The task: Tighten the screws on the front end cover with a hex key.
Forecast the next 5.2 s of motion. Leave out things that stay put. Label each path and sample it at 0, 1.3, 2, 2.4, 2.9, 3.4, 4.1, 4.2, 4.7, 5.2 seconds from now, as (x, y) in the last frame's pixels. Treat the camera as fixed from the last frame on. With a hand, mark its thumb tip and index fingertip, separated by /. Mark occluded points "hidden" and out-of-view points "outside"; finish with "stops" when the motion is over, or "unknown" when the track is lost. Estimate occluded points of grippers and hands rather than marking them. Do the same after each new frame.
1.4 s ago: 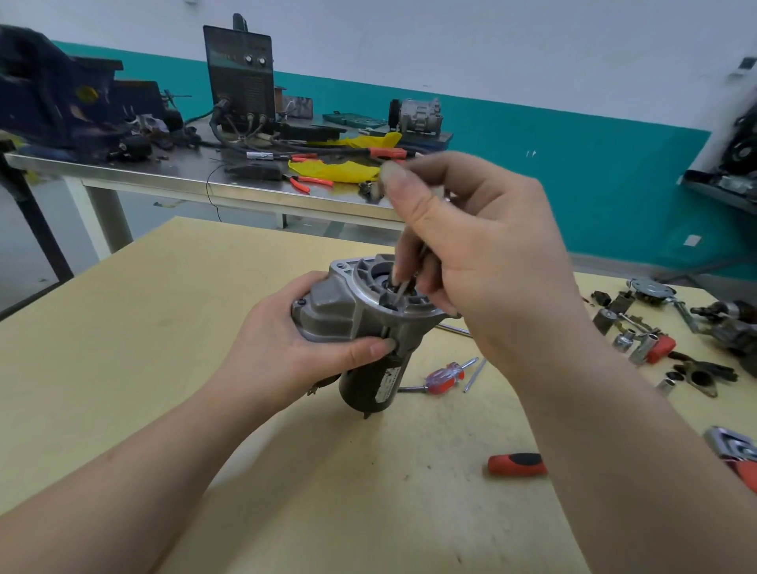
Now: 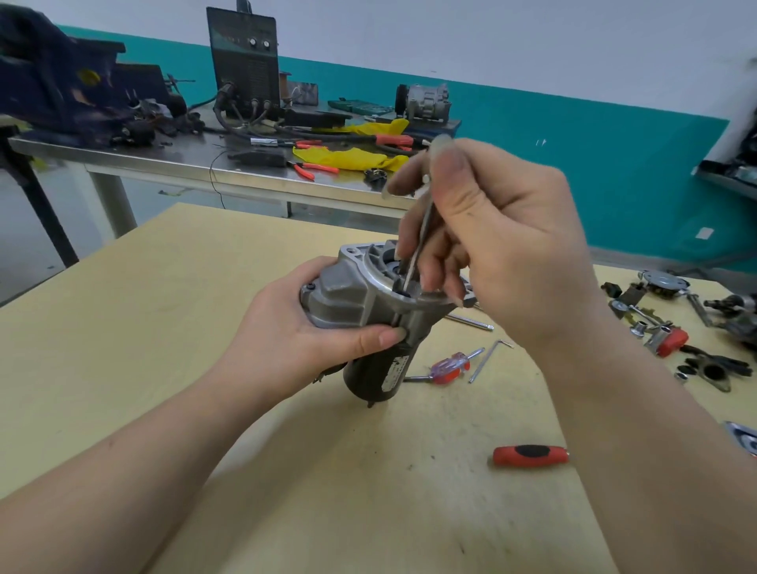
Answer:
starter motor: (378, 310) (377, 310) (376, 310) (376, 311) (375, 312) (374, 312) (376, 313) (377, 313) (374, 313) (337, 325)
large hex key: (422, 231) (422, 222) (427, 234) (424, 242) (430, 251) (427, 250) (437, 236) (434, 229) (439, 234) (478, 333)
left hand: (397, 338)/(372, 274) (396, 338)/(369, 275) (397, 338)/(371, 274) (398, 336)/(370, 272) (400, 335)/(369, 275) (401, 335)/(369, 275) (398, 336)/(370, 280) (398, 338)/(374, 277) (396, 339)/(370, 278) (319, 336)/(353, 280)
right hand: (442, 150)/(401, 186) (417, 194)/(406, 184) (447, 165)/(407, 166) (431, 158)/(417, 225) (448, 152)/(412, 164) (435, 157)/(398, 145) (432, 169)/(426, 182) (429, 164)/(440, 187) (434, 164)/(450, 204) (421, 322)/(434, 306)

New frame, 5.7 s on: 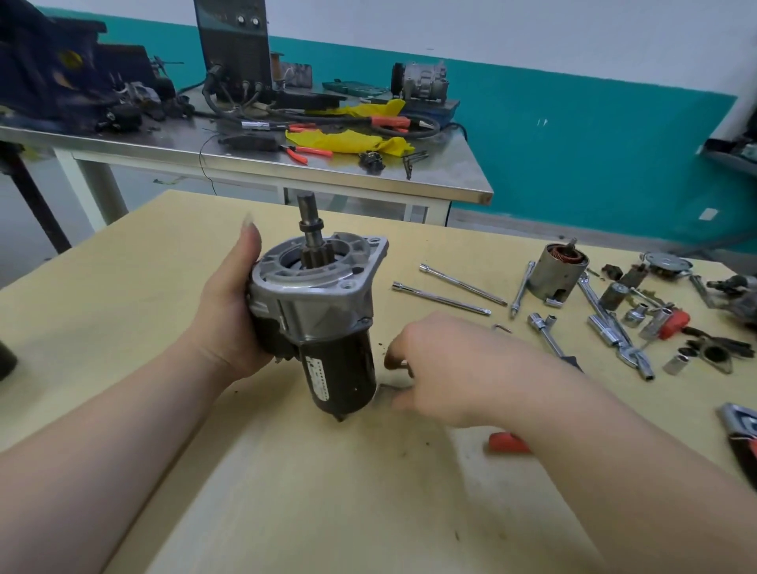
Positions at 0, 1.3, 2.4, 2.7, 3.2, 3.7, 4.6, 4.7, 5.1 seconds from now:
starter motor: (322, 310) (325, 319) (323, 329) (321, 330) (317, 328) (312, 328) (326, 323) stops
large hex key: hidden (406, 408) (406, 408) (406, 408) (406, 408) (406, 408) (382, 380) (382, 379) (364, 167)
socket head screw: hidden (324, 273) (321, 302) (309, 306) (316, 310) stops
left hand: (265, 217)/(343, 250) (323, 285)/(325, 221) (361, 359)/(312, 248) (355, 359)/(311, 256) (352, 362)/(318, 257) (336, 356)/(315, 250) (324, 353)/(310, 254) (316, 345)/(309, 249) (342, 364)/(315, 254)
right hand: (395, 387)/(397, 365) (371, 280)/(337, 267) (328, 272)/(328, 244) (313, 291)/(314, 269) (335, 311)/(329, 291) (342, 316)/(335, 301) (419, 381)/(417, 379) (418, 383)/(416, 376) (402, 185)/(382, 158)

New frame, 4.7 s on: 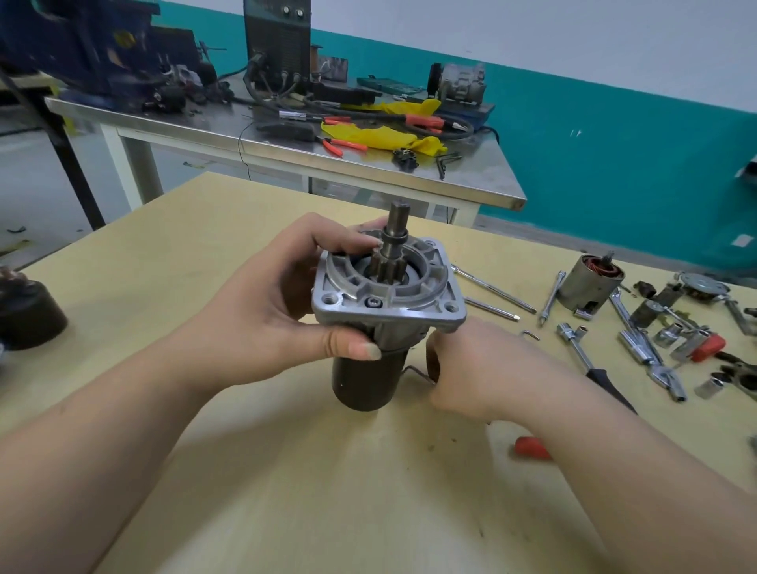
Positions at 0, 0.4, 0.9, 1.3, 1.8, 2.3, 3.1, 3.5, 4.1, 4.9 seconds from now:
starter motor: (381, 311) (380, 309) (372, 313) (372, 315) (370, 316) stops
large hex key: (416, 372) (485, 154) (409, 200) (395, 201) (390, 200) (375, 201) (387, 206) (364, 205) (389, 204) (376, 205)
left hand: (374, 329)/(370, 236) (397, 350)/(373, 242) (388, 342)/(369, 236) (393, 353)/(366, 240) (378, 347)/(361, 243) (383, 347)/(364, 240) (391, 356)/(363, 241) stops
right hand: (447, 381)/(445, 373) (485, 179)/(470, 150) (413, 208)/(402, 181) (401, 215)/(385, 192) (396, 210)/(388, 190) (352, 232)/(354, 194) (386, 223)/(355, 210) (375, 224)/(352, 193) (371, 239)/(366, 238) (375, 232)/(357, 186)

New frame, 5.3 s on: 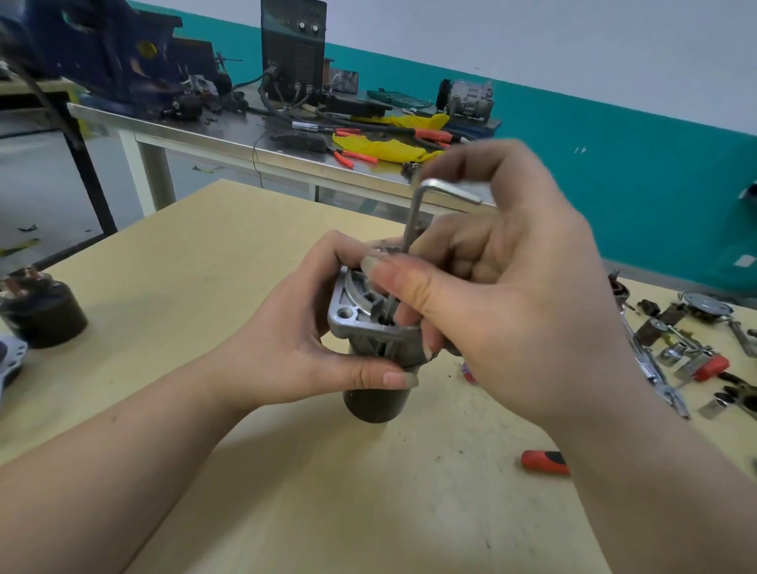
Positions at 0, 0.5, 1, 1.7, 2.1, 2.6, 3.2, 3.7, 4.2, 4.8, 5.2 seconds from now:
large hex key: (409, 232) (413, 220) (432, 239) (414, 222) (410, 220) (427, 201) (400, 295) (399, 248) (398, 222) (427, 210) (398, 236)
left hand: (396, 362)/(380, 266) (407, 361)/(388, 258) (391, 362)/(383, 264) (402, 362)/(390, 260) (400, 362)/(378, 266) (402, 362)/(383, 262) (394, 368)/(379, 268) (408, 356)/(389, 261) (404, 362)/(384, 262) (403, 361)/(383, 273) (414, 358)/(394, 262)
right hand: (380, 261)/(413, 191) (396, 227)/(375, 109) (425, 155)/(366, 133) (396, 209)/(384, 217) (388, 209)/(369, 161) (403, 196)/(373, 131) (387, 142)/(388, 212) (375, 157)/(359, 177) (362, 213)/(394, 232) (409, 205)/(390, 163) (393, 148)/(350, 192)

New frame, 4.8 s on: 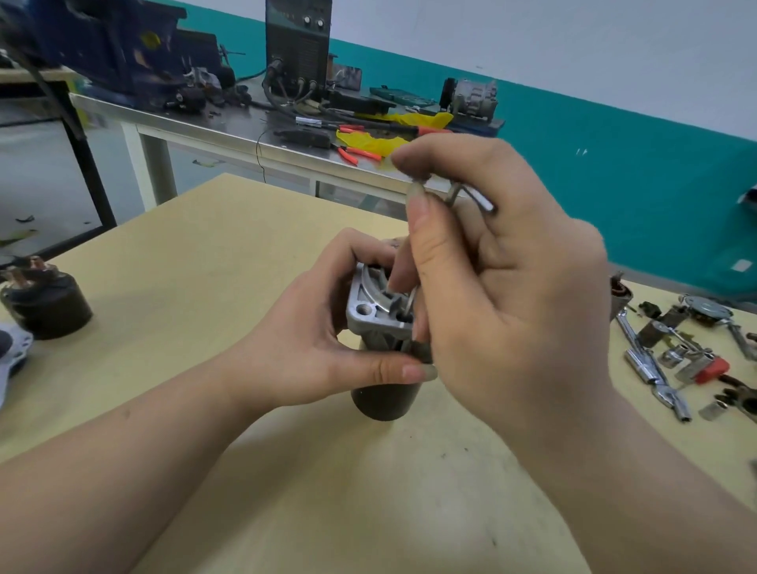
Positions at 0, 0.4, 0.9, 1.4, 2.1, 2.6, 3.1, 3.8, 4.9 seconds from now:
starter motor: (388, 331) (401, 328) (396, 331) (396, 324) (382, 307) (347, 296) (301, 250) (344, 282) (387, 315)
large hex key: (447, 207) (422, 233) (430, 256) (583, 245) (491, 305) (453, 298) (435, 294) hidden (516, 318)
socket head screw: hidden hidden hidden hidden hidden hidden (400, 311) (440, 297) (407, 279)
left hand: (413, 358)/(395, 270) (426, 355)/(407, 260) (422, 363)/(406, 263) (406, 365)/(402, 257) (395, 346)/(397, 278) (368, 313)/(378, 266) (305, 264)/(333, 229) (358, 300)/(371, 252) (408, 355)/(421, 290)
right hand: (430, 203)/(411, 159) (425, 144)/(372, 188) (407, 134)/(420, 236) (640, 80)/(583, 114) (438, 293)/(435, 259) (408, 343)/(420, 339) (423, 308)/(411, 298) (436, 280)/(431, 265) (418, 268)/(425, 247)

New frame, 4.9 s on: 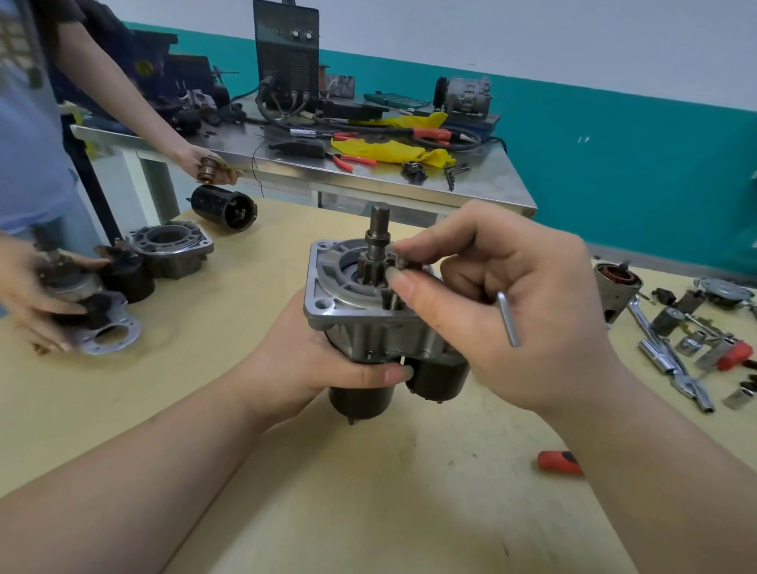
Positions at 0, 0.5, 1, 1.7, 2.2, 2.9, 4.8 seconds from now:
large hex key: (506, 317) (506, 356) (500, 367) (475, 226) (456, 223) (437, 215) (428, 227)
socket head screw: (393, 284) (392, 303) (385, 312) (418, 318) (387, 324) (390, 324) (394, 328)
left hand: (403, 362)/(412, 293) (403, 371)/(414, 299) (387, 351)/(404, 307) (403, 363)/(385, 270) (391, 341)/(402, 293) (393, 352)/(403, 313) (382, 367)/(359, 303)
right hand: (402, 272)/(407, 250) (416, 314)/(409, 298) (406, 318)/(402, 304) (490, 167)/(435, 157) (435, 231)/(429, 195) (414, 238)/(392, 202) (404, 250)/(394, 240)

